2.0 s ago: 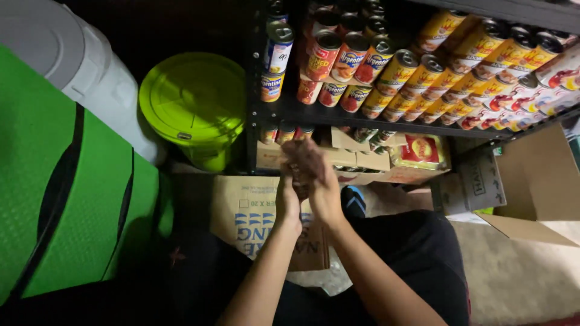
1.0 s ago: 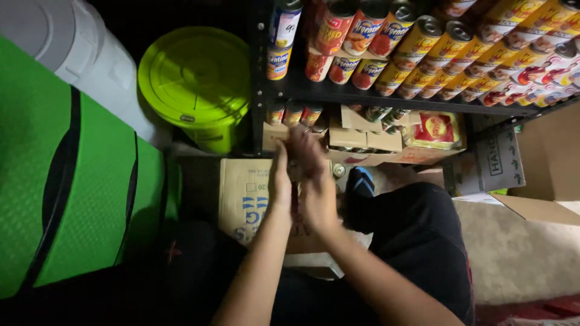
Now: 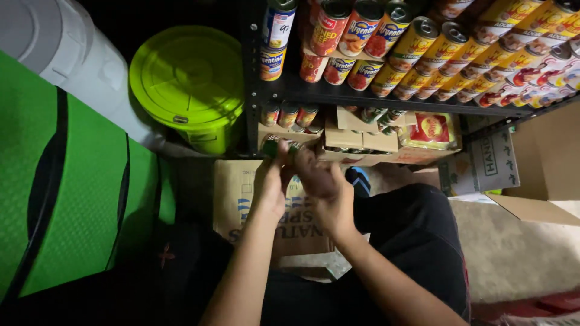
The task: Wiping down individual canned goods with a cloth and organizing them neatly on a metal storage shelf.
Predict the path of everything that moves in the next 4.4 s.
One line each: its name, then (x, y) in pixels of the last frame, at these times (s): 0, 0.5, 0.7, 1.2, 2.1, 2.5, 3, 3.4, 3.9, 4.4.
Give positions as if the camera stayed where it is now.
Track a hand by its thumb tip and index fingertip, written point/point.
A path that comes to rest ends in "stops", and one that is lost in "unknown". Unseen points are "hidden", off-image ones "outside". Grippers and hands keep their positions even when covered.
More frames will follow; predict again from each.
dark brown cloth: (314, 174) (318, 171) (330, 171) (309, 170) (321, 187) (308, 213) (309, 213) (309, 213) hidden hidden
green Young's Town sardine can: (279, 149) (280, 154) (281, 151) (291, 159) (297, 154) (288, 150) (317, 158) (460, 87) outside outside
left hand: (283, 144)/(286, 150) (284, 152)/(284, 153) (294, 153)/(274, 138) (298, 153)/(304, 151) (300, 165)/(298, 134) (297, 158)/(269, 135) (303, 155)/(304, 139) (420, 97)/(418, 69) (507, 22)/outside (482, 33)/outside
right hand: (304, 178)/(314, 166) (300, 185)/(312, 164) (316, 172)/(328, 168) (314, 176)/(303, 152) (312, 190)/(319, 181) (322, 205)/(325, 206) (341, 179)/(343, 157) (465, 112)/(494, 45) outside outside

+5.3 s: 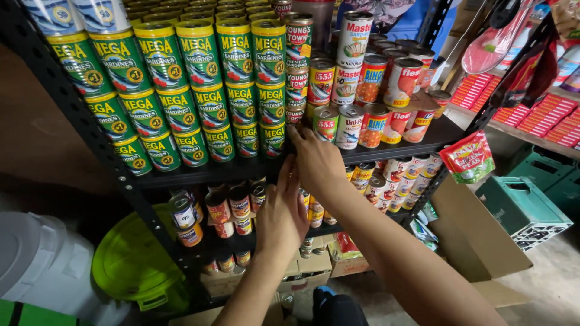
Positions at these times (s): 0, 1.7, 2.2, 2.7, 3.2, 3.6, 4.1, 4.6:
green Young's Town sardine can: (298, 42) (289, 24) (292, 25) (288, 14) (288, 10) (288, 10) (288, 10) hidden
red-labelled Young's Town can: (296, 87) (292, 61) (294, 66) hidden hidden hidden hidden hidden
red-labelled Young's Town can: (295, 117) (290, 92) hidden hidden hidden hidden hidden hidden
right hand: (304, 156)/(292, 128) (302, 131)/(294, 112) (296, 93)/(264, 98) (300, 84)/(271, 89) (301, 82)/(272, 87) (304, 79)/(276, 85) (302, 82)/(275, 91) (337, 139)/(321, 119)

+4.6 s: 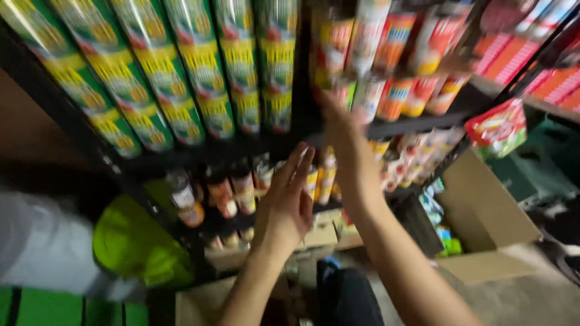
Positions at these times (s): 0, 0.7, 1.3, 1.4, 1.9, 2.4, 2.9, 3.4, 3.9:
dark brown cloth: hidden (255, 294) (255, 294) (255, 294) (275, 304) (221, 289) (239, 279) (243, 264) (232, 275)
green Young's Town sardine can: hidden (304, 300) (299, 264) (293, 269) (236, 298) (249, 288) (263, 277) (254, 270) (244, 284)
left hand: (302, 194)/(310, 153) (278, 323)/(275, 300) (276, 287)/(274, 269) (280, 277)/(273, 266) (224, 284)/(234, 288) (274, 275)/(269, 267) (243, 260)/(256, 259) (231, 262)/(247, 255) (224, 272)/(246, 271)
right hand: (346, 127)/(328, 107) (306, 299)/(307, 285) (298, 263)/(304, 256) (291, 264)/(294, 261) (286, 300)/(287, 280) (242, 305)/(231, 278) (252, 285)/(250, 265) (257, 267)/(258, 257) (245, 284)/(247, 277)

